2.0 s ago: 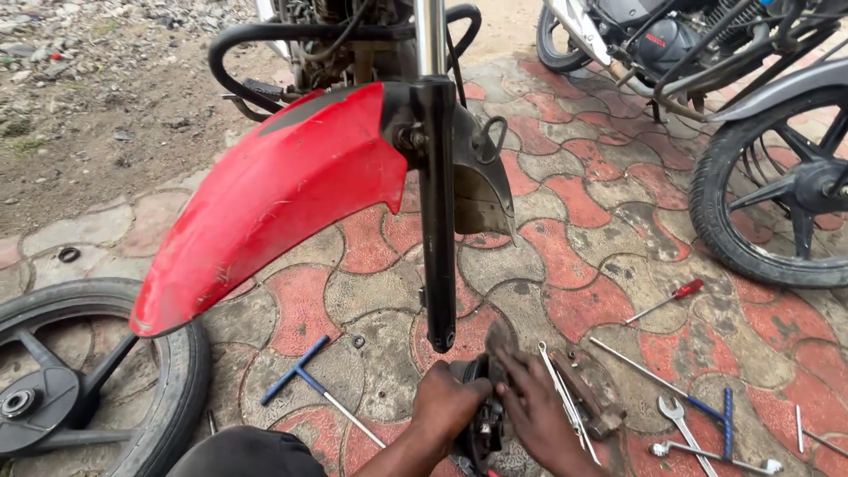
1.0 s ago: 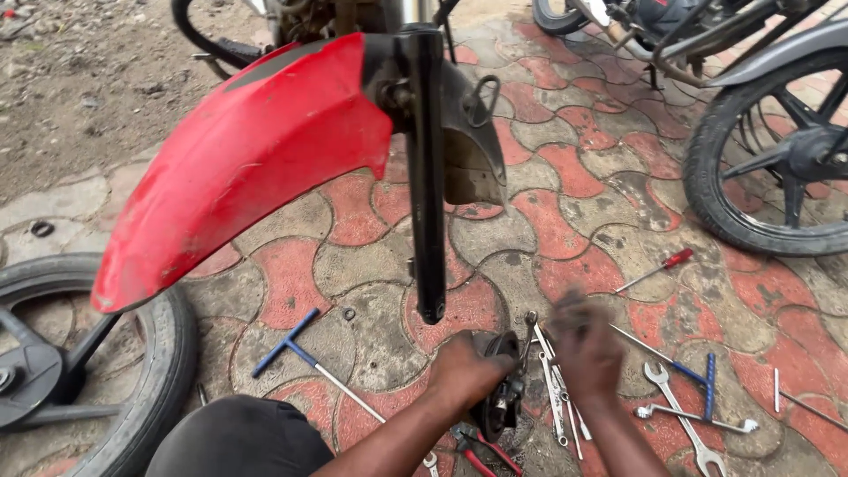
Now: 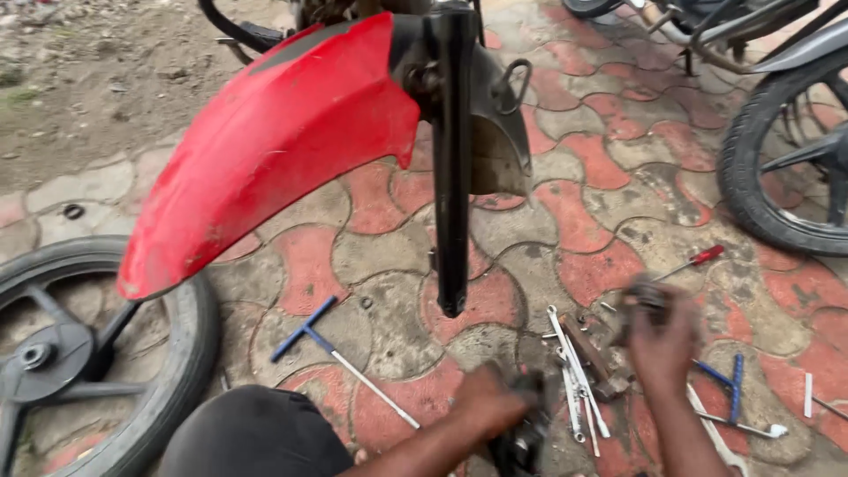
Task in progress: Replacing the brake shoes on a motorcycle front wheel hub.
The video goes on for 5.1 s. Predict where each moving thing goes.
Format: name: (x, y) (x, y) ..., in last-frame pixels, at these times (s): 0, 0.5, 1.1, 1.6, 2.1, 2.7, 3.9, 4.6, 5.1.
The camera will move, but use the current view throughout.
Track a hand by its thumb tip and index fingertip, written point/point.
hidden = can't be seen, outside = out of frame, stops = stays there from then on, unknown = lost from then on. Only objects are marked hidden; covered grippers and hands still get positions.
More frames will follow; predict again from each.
black round brake backing plate: (522, 427) (515, 407) (501, 404) (514, 397) (510, 407) (518, 403) (495, 371) (501, 362) (497, 374)
brownish dirty rag: (643, 302) (531, 349) (530, 350) (645, 310) (547, 346) (660, 321) (495, 333) (571, 352) (537, 366)
left hand: (529, 401)/(499, 385) (516, 378)/(481, 367) (508, 377)/(482, 366) (517, 376)/(496, 358) (507, 383)/(496, 366) (510, 379)/(507, 366) (479, 341)/(488, 343) (476, 335)/(486, 339) (478, 343)/(486, 348)
right hand: (627, 302)/(639, 295) (536, 351)/(542, 330) (519, 354)/(533, 342) (661, 299)/(667, 298) (536, 329)/(553, 336) (715, 301)/(675, 308) (515, 353)/(505, 334) (571, 365)/(561, 350) (528, 375)/(524, 360)

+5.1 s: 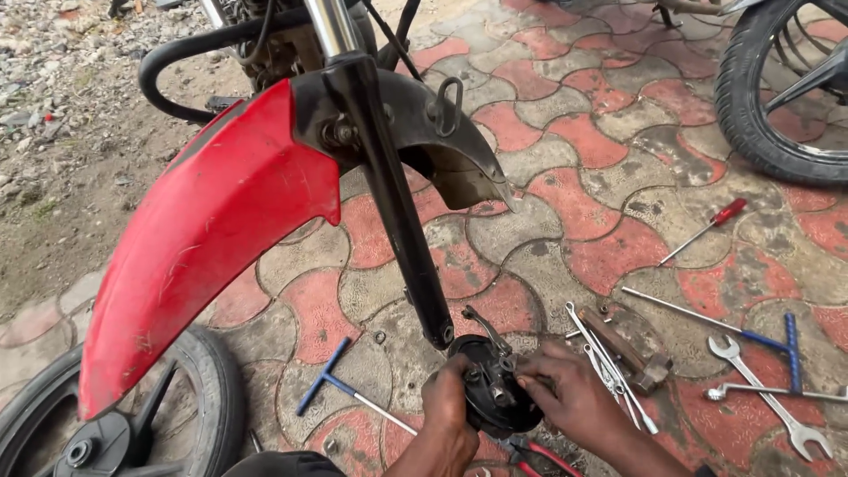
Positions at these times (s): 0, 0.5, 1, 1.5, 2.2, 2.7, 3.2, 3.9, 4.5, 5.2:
black round brake backing plate: (494, 386) (501, 378) (488, 374) (468, 375) (468, 381) (475, 388) (482, 395) (492, 393) (500, 401) outside
brownish dirty rag: (533, 371) (567, 383) (528, 366) (589, 352) (584, 306) (452, 350) (434, 354) (510, 329) (397, 371) (410, 316)
front fork with red and black fender: (315, 159) (315, 159) (315, 159) (315, 159) (315, 159) (309, 164) (312, 163) (354, 170) (279, 186) (315, 151)
left hand: (468, 358)/(479, 360) (470, 353)/(482, 355) (463, 353)/(462, 351) (464, 352)/(445, 354) (476, 369)/(439, 373) unknown
right hand: (524, 383)/(519, 366) (547, 369)/(541, 366) (514, 374)/(511, 348) (577, 321)/(565, 316) (576, 333)/(575, 301) (447, 360)/(458, 335) (419, 346)/(437, 329) (485, 325)/(492, 293) (407, 382)/(374, 364) (401, 351)/(394, 349)

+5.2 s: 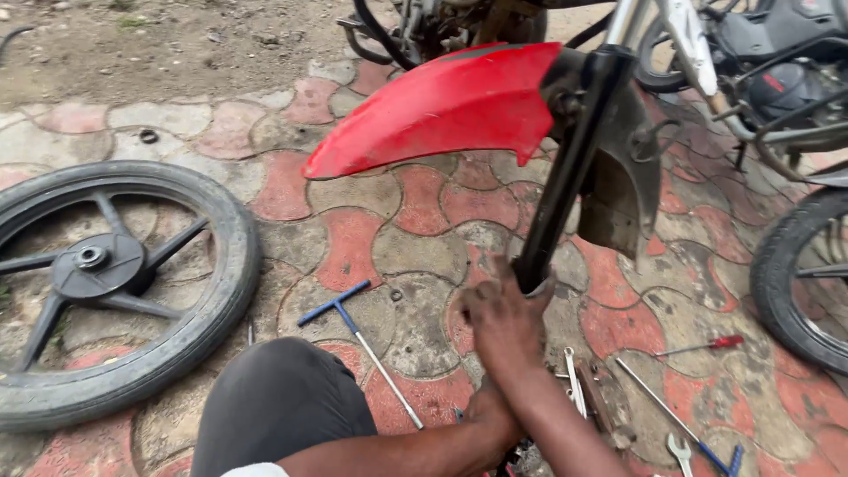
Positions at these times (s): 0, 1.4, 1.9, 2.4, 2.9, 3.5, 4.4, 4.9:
black round brake backing plate: (507, 464) hidden hidden (495, 369) (532, 382) (564, 404) (563, 361) (554, 375)
brownish dirty rag: (510, 285) (606, 167) (589, 157) (513, 330) (625, 404) (590, 397) (605, 400) (619, 424)
right hand: (486, 310)/(481, 305) (624, 174)/(626, 149) (594, 138)/(599, 116) (525, 325)/(540, 301) (654, 396)/(662, 389) (624, 426)/(637, 351) (610, 392)/(616, 361) (526, 424)/(578, 330)

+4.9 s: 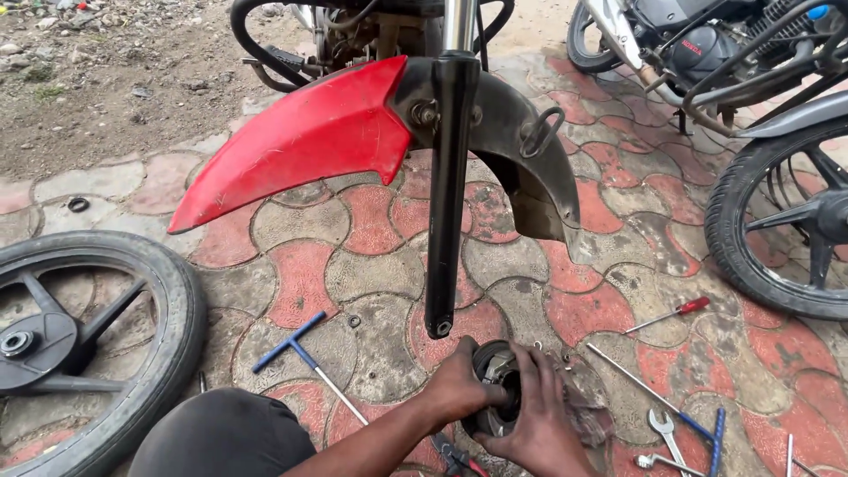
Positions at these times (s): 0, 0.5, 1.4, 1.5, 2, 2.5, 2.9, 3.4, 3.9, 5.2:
black round brake backing plate: (496, 390) (496, 392) (503, 418) (498, 415) (491, 407) (409, 391) (405, 379) stops
silver brake shoe pair: (501, 378) (552, 368) (572, 406) (563, 409) (545, 386) (584, 384) (754, 336) (799, 225) (638, 265) (574, 288)
left hand: (503, 401)/(480, 357) (500, 396)/(496, 354) (511, 422)/(516, 377) (508, 424)/(508, 372) (499, 397)/(485, 371) (411, 380)/(396, 359) (501, 370)/(509, 393) (541, 360)/(542, 364) (551, 356)/(547, 354) (511, 325)/(514, 320)
right hand: (478, 446)/(518, 336) (483, 449)/(511, 342) (511, 428)/(527, 355) (524, 420)/(529, 368) (554, 385)/(563, 361) (547, 390)/(562, 364) (534, 384)/(556, 362) (540, 394)/(538, 358) (557, 368)/(555, 363) (546, 397)/(539, 370)

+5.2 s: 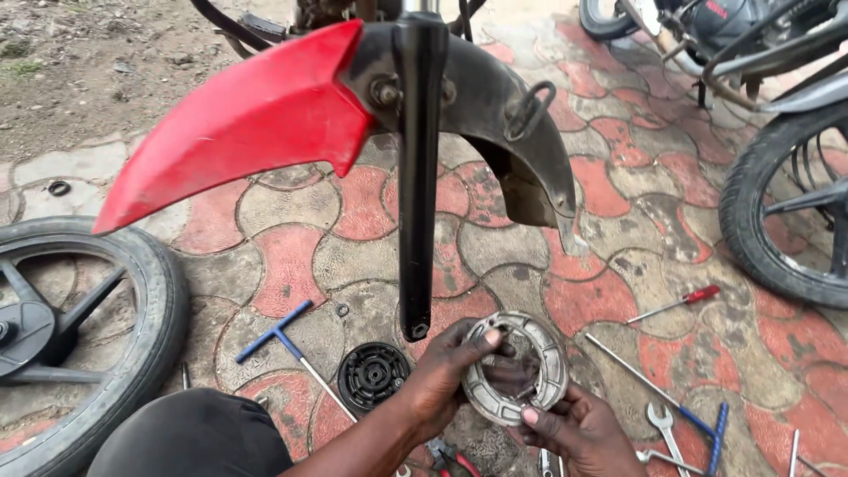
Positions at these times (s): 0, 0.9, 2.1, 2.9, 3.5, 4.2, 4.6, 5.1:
silver brake shoe pair: (514, 368) (513, 372) (477, 343) (456, 318) (441, 328) stops
brownish dirty rag: (517, 371) (517, 371) (517, 371) (517, 371) (517, 371) (548, 376) (491, 393) (493, 395)
left hand: (493, 337)/(498, 330) (477, 329)/(472, 344) (428, 288)/(464, 281) (411, 282)/(443, 277) (416, 300)/(454, 292) (469, 316)/(510, 340) (481, 376)/(529, 382) (459, 356)/(524, 373)
right hand: (534, 412)/(528, 380) (551, 399)/(548, 377) (483, 364)/(481, 372) (462, 338)/(461, 339) (462, 350)/(467, 363) (567, 371)/(551, 372) (499, 383)/(512, 367) (493, 392)/(509, 378)

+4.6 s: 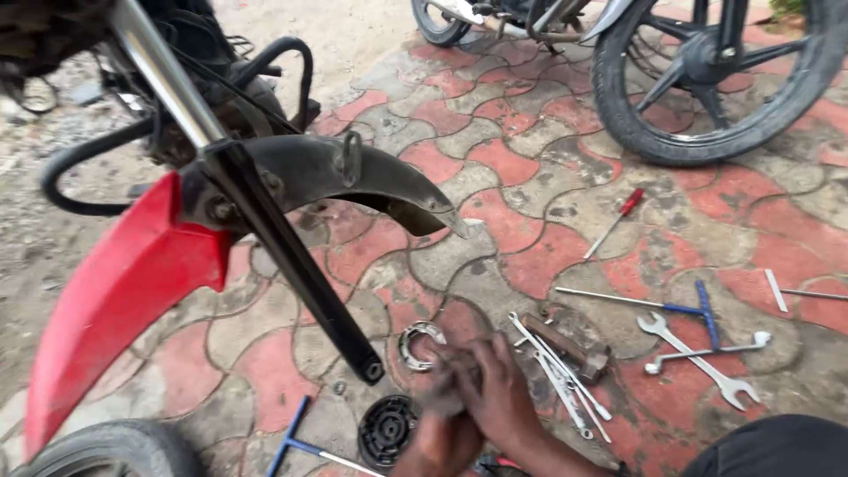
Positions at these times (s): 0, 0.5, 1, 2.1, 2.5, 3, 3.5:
brownish dirty rag: (450, 378) (462, 378) (500, 341) (499, 369) (763, 324) (757, 396) hidden
dark grey cloth: hidden hidden hidden hidden hidden outside (755, 331)
left hand: (441, 369)/(486, 351) (414, 363)/(478, 347) (415, 356)/(481, 350) (505, 413)/(489, 365) (424, 423)/(423, 384) unknown
right hand: (454, 366)/(461, 347) (459, 376)/(468, 357) (483, 337)/(493, 347) (512, 329)/(510, 335) (804, 397)/(834, 350) outside (808, 308)/(766, 296)

